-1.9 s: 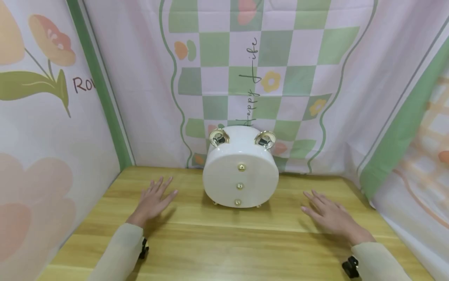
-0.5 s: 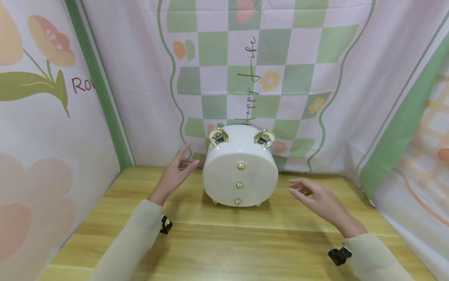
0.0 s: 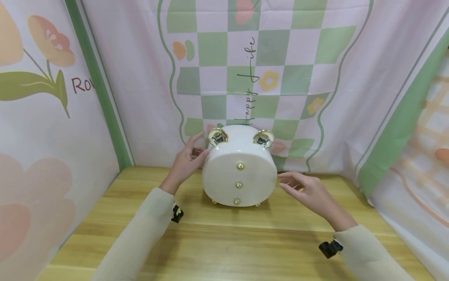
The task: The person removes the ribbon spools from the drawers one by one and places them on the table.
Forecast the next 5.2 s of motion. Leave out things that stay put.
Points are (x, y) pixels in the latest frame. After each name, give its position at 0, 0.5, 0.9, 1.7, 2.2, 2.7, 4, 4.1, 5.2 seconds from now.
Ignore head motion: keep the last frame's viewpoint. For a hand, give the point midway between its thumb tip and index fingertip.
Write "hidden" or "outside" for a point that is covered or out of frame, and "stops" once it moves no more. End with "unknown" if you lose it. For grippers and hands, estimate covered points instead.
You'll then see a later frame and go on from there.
white arched drawer with gold knob: (240, 164) (240, 164) (240, 164) (240, 164) (239, 170) (240, 178) (241, 195) stops
left hand: (216, 141) (223, 138) stops
right hand: (289, 182) (272, 175) (258, 170) (247, 167) (248, 177) (249, 189) (251, 210) (251, 210) (261, 185)

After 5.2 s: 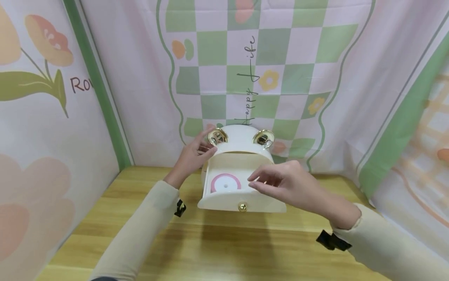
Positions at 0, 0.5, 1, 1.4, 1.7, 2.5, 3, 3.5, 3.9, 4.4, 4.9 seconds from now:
pink ribbon spool: (226, 185) (226, 185) (226, 185) (225, 185) (226, 185) (234, 181) (252, 172) (282, 168) (298, 170) (298, 179) (294, 193)
right hand: (261, 185) (245, 178) (238, 183) (235, 188) (233, 188) (241, 183) (258, 176) (288, 171) (303, 172) (302, 180) (299, 194)

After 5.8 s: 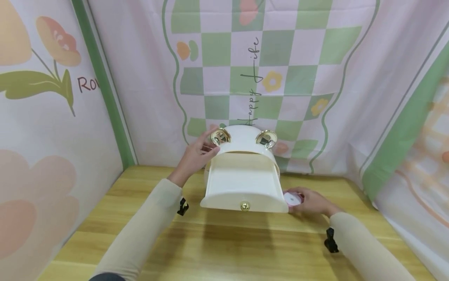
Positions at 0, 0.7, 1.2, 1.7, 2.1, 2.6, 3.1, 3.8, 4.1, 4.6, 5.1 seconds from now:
white arched drawer with gold knob: (244, 194) (244, 194) (244, 194) (244, 194) (244, 194) (244, 194) (244, 194) (244, 192) (243, 185) (242, 173) (242, 167)
right hand: (297, 200) (305, 190) (304, 186) (300, 182) (292, 183) (276, 197) (257, 213) (253, 206) (253, 196) (250, 183) (250, 171)

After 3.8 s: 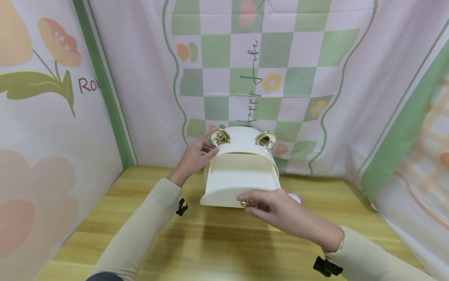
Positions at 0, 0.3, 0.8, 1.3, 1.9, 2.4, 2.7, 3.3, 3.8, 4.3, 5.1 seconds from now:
white arched drawer with gold knob: (243, 193) (242, 185) (241, 174) (241, 167) stops
white rectangular drawer with gold knob: hidden hidden (239, 187) (239, 187) (239, 187) (239, 187) (239, 187) (240, 185) (240, 187) (241, 190) (241, 200)
right hand: (251, 206) (252, 196) (249, 183) (249, 172) (249, 171) (251, 189) (248, 189) (246, 187) (246, 188) (247, 194) (247, 211)

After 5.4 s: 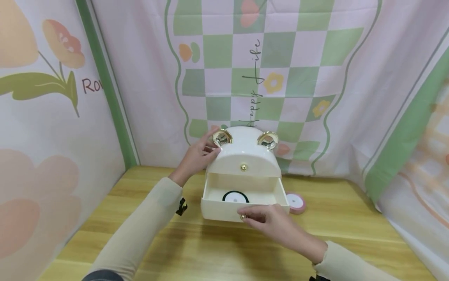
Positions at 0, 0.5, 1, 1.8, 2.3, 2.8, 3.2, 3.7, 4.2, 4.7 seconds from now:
white rectangular drawer with gold knob: (243, 205) (244, 213) stops
dark green ribbon spool: (236, 199) (236, 199) (236, 199) (236, 199) (236, 199) (236, 199) (235, 208) (235, 208) (242, 202) (260, 192)
right hand: (249, 218) (248, 227) (249, 230) (259, 214) (251, 201) (246, 205) (242, 209) (242, 209) (250, 202) (267, 191)

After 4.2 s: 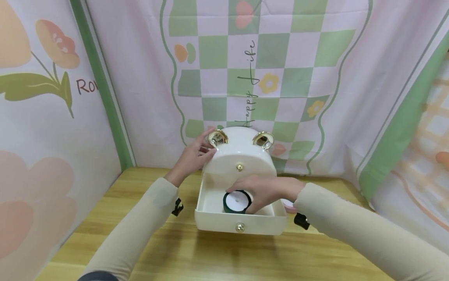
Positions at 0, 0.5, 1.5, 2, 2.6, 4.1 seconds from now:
dark green ribbon spool: (237, 201) (254, 191) (301, 183) (311, 191) (313, 201) (313, 206)
right hand: (246, 202) (263, 190) (306, 183) (317, 191) (321, 200) (316, 191)

